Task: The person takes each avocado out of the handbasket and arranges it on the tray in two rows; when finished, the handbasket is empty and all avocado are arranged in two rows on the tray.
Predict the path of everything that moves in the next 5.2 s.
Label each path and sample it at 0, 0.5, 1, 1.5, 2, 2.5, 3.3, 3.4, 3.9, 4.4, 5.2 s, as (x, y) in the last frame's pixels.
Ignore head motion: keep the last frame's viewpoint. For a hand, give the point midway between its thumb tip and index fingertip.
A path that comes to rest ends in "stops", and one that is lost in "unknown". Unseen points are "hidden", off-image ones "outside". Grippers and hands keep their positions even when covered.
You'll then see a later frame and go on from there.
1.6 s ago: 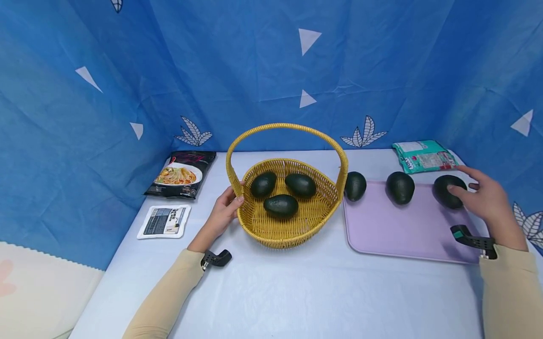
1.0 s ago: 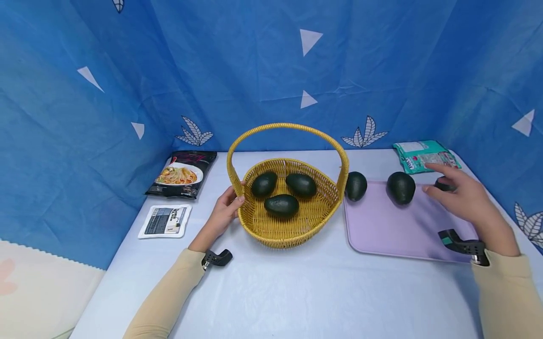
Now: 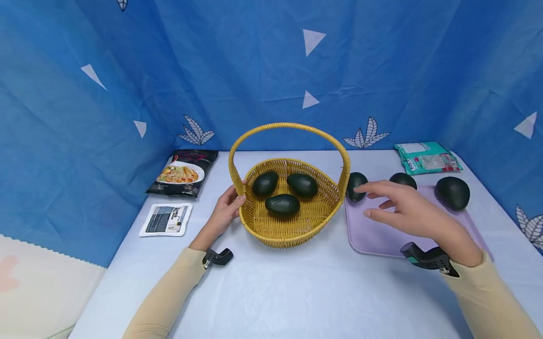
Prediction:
dark green avocado: (302, 185) (302, 185) (297, 185) (298, 186) (298, 187) (296, 189) (295, 188) (295, 188) (308, 191) (333, 208) (371, 213)
right hand: (361, 203) (307, 200) (287, 186) (293, 186) (290, 188) (290, 192) (288, 190) (288, 190) (299, 197) (328, 213) (368, 212)

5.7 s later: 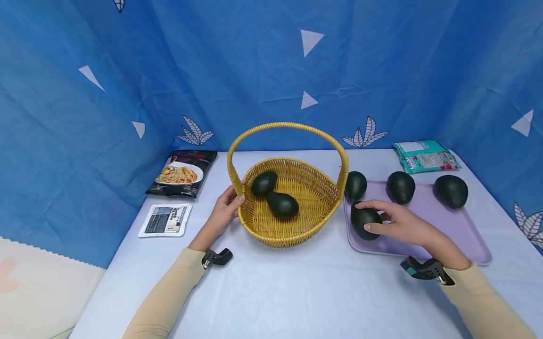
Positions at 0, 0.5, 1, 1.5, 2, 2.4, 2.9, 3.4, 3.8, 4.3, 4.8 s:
right hand: (362, 219) (358, 224) (357, 221) (360, 218) (359, 219) (360, 217) (366, 213) (358, 203) (319, 204) (286, 203) (280, 206)

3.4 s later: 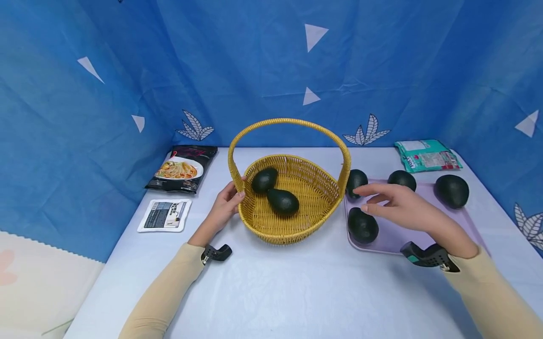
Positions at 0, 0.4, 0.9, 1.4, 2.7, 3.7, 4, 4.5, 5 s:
dark green avocado: (283, 202) (283, 202) (283, 203) (283, 202) (281, 214) (290, 206) (301, 203) (327, 205) (357, 208)
right hand: (360, 201) (320, 202) (287, 201) (281, 203) (273, 218) (281, 210) (292, 204) (318, 207) (350, 208)

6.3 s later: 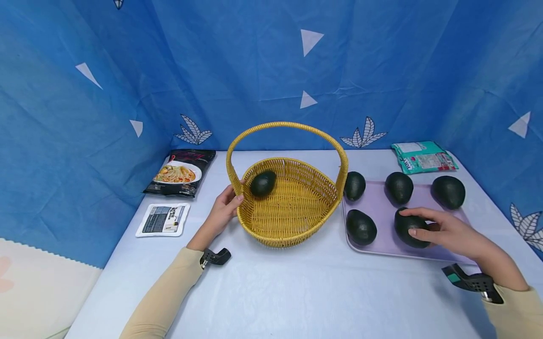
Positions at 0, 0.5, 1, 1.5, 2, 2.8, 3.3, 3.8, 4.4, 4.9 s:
dark green avocado: (412, 228) (413, 232) (417, 235) (418, 237) stops
right hand: (407, 225) (407, 228) (412, 231) (412, 231) (415, 227) (413, 210) (364, 207) (311, 204) (274, 189) (264, 182)

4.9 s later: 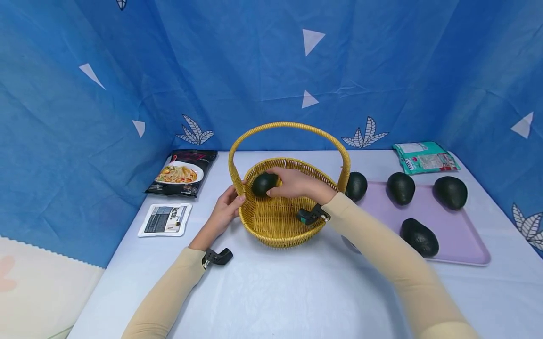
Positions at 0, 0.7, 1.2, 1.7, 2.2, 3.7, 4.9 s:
dark green avocado: (265, 185) (263, 186) (261, 195) (262, 197) (263, 198) (320, 204) (410, 210)
right hand: (266, 182) (257, 184) (253, 194) (255, 200) (254, 201) (312, 206) (407, 207)

